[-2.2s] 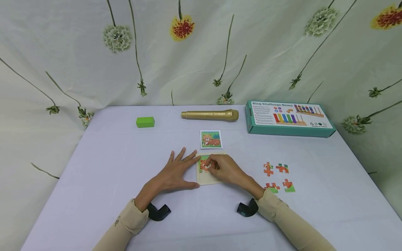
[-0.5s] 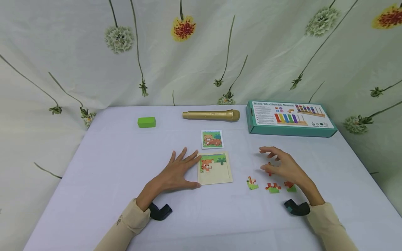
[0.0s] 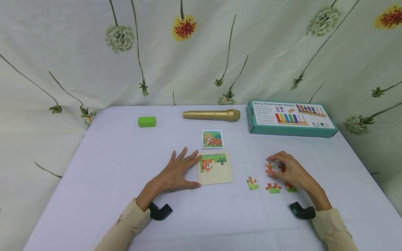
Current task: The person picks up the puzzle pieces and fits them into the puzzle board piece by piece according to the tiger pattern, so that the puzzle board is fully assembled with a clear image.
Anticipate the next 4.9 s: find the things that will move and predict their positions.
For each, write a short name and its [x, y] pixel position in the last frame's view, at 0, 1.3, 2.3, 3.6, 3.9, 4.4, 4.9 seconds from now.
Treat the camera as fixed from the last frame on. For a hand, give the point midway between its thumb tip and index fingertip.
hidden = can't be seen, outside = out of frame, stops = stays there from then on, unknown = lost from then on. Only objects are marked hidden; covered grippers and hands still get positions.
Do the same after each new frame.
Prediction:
orange tiger-face puzzle piece: [270, 168] [262, 164] [224, 164] [214, 166] stops
right hand: [259, 166] [254, 160] [218, 159] [206, 162] stops

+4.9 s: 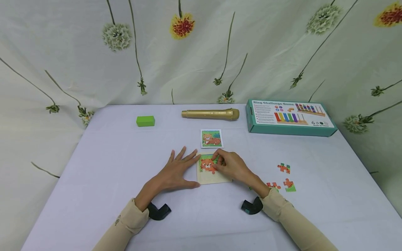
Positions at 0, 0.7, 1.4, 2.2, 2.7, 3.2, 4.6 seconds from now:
right hand: [205, 163] [206, 162] [232, 158] [269, 157] [275, 163] [274, 166] [273, 157]

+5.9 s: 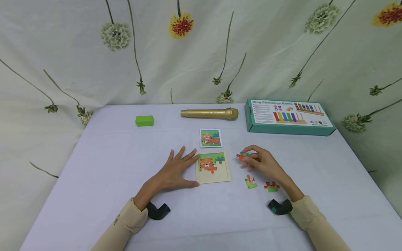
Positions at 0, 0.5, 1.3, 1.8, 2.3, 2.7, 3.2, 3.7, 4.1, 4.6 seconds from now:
orange and teal puzzle piece: [243, 156] [227, 160] [221, 164] stops
right hand: [234, 156] [221, 159] [213, 163] [212, 165] [213, 165] [212, 165] [215, 164] [216, 165] [216, 166] [221, 165]

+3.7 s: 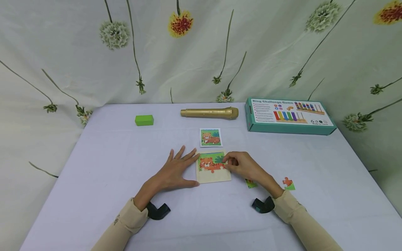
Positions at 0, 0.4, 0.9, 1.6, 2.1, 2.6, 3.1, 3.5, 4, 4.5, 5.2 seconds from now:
green corner puzzle piece with tiger paw: [251, 183] [251, 183] [251, 183] [251, 183] [250, 181] [249, 176] [249, 169] [247, 169] [235, 168] [217, 167] [207, 172]
right hand: [216, 165] [216, 165] [221, 165] [240, 176] [241, 182] [241, 176] [239, 170] [236, 169] [226, 167] [210, 167] [199, 172]

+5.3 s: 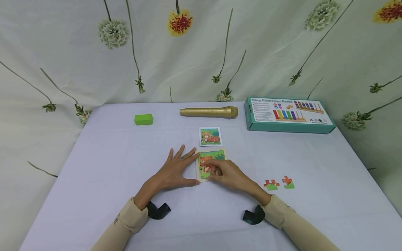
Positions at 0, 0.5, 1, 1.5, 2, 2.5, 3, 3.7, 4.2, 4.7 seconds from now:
right hand: [198, 172] [197, 171] [196, 171] [197, 171] [197, 170] [199, 174] [199, 174] [216, 173] [259, 177] [263, 185]

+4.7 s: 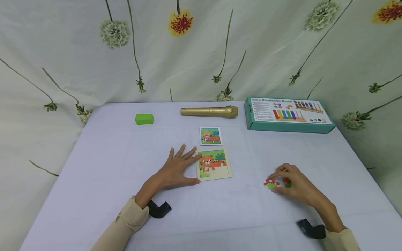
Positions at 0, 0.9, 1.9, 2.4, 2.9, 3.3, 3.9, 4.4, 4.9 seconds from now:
orange puzzle piece with green bottom edge: [272, 183] [259, 174] [225, 167] [221, 171] [215, 172] stops
right hand: [263, 184] [252, 173] [220, 167] [215, 174] [209, 172] [205, 173] [206, 174] [205, 171] [216, 166]

